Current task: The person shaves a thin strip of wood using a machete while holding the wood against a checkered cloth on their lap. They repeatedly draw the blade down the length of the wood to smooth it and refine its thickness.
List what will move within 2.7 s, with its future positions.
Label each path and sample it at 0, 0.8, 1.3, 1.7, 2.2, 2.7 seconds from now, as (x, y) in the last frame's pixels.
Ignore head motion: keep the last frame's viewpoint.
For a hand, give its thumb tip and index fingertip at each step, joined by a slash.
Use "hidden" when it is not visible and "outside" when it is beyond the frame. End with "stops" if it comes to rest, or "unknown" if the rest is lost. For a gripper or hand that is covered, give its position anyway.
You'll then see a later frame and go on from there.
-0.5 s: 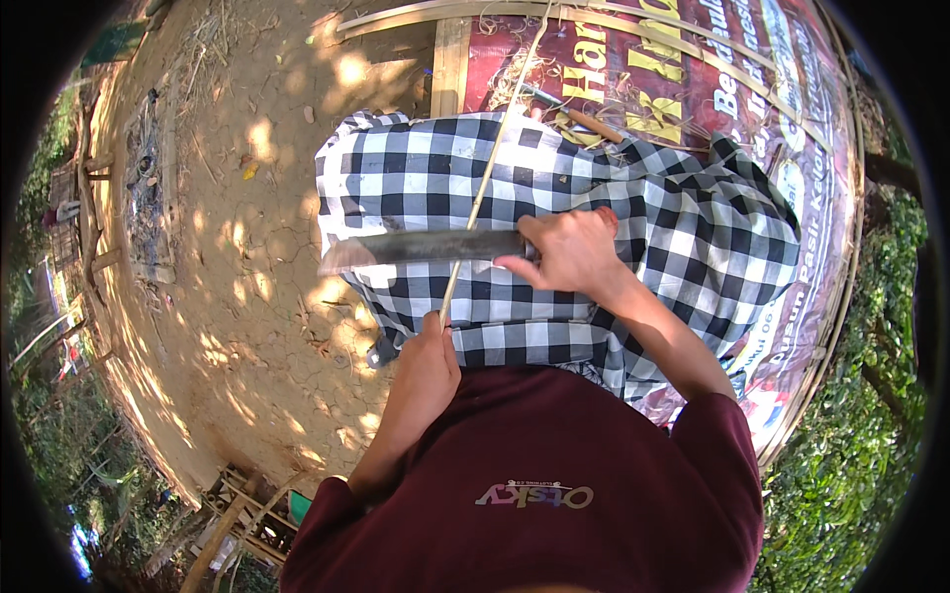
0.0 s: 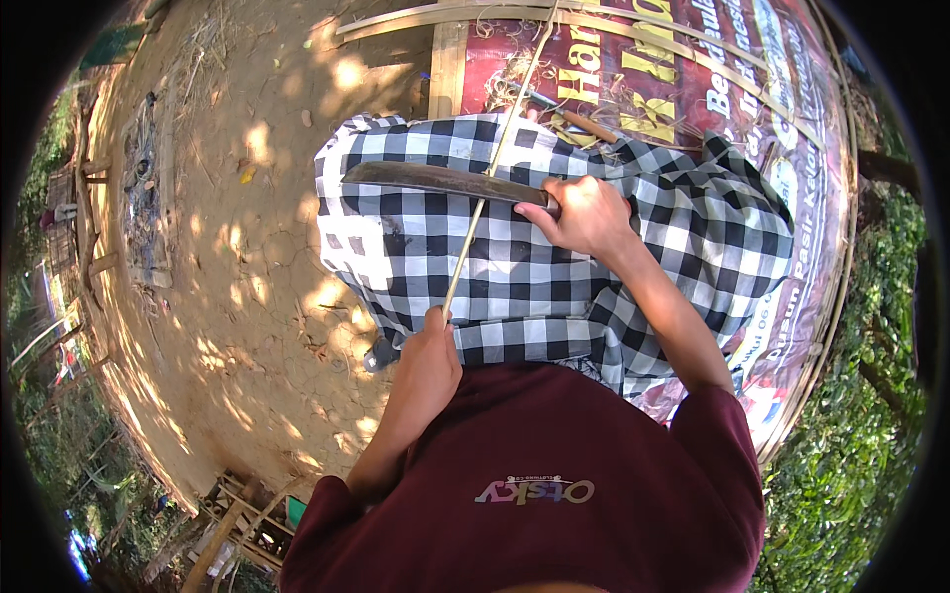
machete: (468, 184) (473, 211) (457, 243) (485, 162) (463, 249) (462, 242)
long thin wood strip: (479, 208) (488, 200) (481, 212) (474, 216) (493, 214) (504, 202)
left hand: (450, 334)/(448, 327) (456, 331)/(455, 322) (462, 312)/(459, 329) (450, 314)/(446, 329) (478, 274)/(492, 275) (497, 256)/(496, 281)
right hand: (515, 222)/(556, 212) (528, 226)/(565, 212) (511, 266)/(548, 251) (533, 194)/(570, 189) (510, 261)/(546, 248) (513, 271)/(550, 257)

